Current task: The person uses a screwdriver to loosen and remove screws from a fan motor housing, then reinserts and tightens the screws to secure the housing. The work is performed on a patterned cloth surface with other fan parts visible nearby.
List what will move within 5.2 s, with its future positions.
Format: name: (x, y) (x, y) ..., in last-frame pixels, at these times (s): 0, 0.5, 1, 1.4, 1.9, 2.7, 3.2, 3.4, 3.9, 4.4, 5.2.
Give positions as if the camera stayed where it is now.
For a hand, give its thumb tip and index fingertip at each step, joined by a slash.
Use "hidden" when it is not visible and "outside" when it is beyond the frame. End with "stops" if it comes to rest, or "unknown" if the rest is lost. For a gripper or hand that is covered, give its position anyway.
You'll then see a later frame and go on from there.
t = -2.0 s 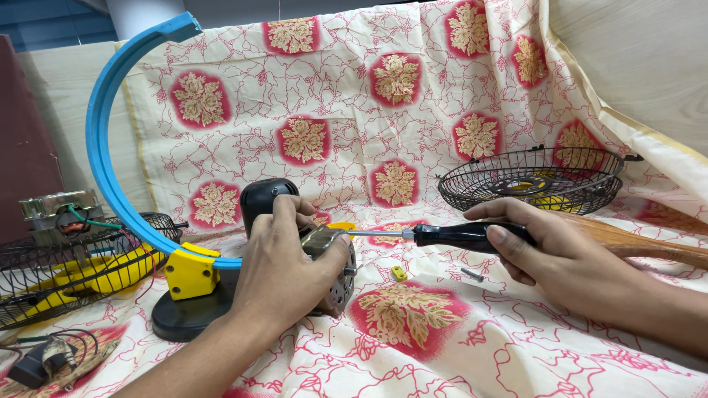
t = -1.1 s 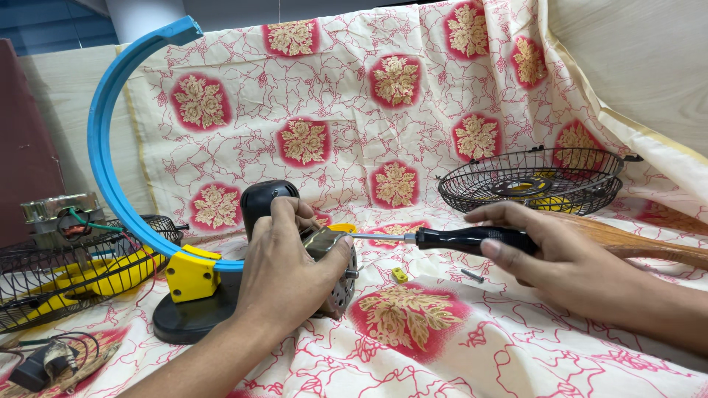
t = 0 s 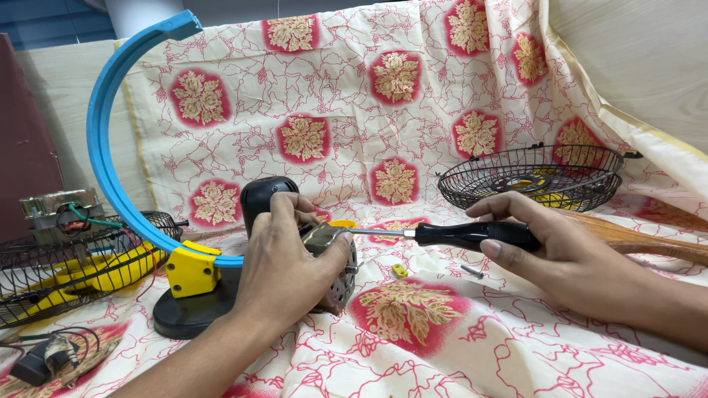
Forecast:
black-handled screwdriver: (440, 234) (438, 235) (435, 236) (433, 237) (458, 244) (462, 223) (464, 218) (465, 213) (474, 202) (471, 207) (467, 214)
metal fan motor with shaft: (325, 269) (324, 268) (322, 270) (321, 268) (313, 265) (315, 262) (319, 263) (318, 249) (325, 239) (321, 253) (333, 264)
left hand: (346, 242)/(306, 212) (341, 240)/(307, 211) (336, 241)/(294, 223) (337, 238)/(293, 224) (314, 276)/(305, 219) (310, 298)/(324, 202) (304, 299)/(338, 222) (304, 285)/(323, 202) (335, 232)/(308, 202) (326, 229)/(306, 223) (368, 263)/(298, 212)
right hand: (486, 245)/(473, 223) (480, 258)/(461, 218) (472, 249)/(458, 228) (473, 238)/(458, 235) (502, 254)/(494, 240) (513, 235)/(495, 220) (515, 231)/(498, 216) (515, 225)/(499, 212) (527, 214)/(513, 211) (527, 221)/(512, 213) (525, 232)/(506, 211)

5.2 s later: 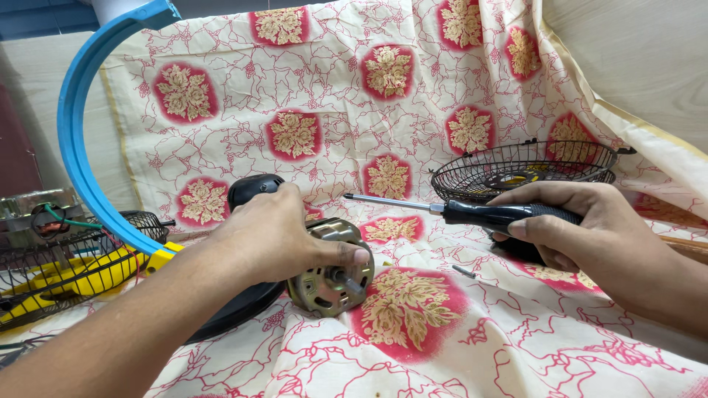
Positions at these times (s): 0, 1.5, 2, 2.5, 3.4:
black-handled screwdriver: (462, 213) (459, 234) stops
left hand: (361, 264)/(290, 213) (352, 255)/(331, 233) stops
right hand: (520, 231)/(501, 210) (504, 256)/(494, 232) (505, 254)/(493, 229) stops

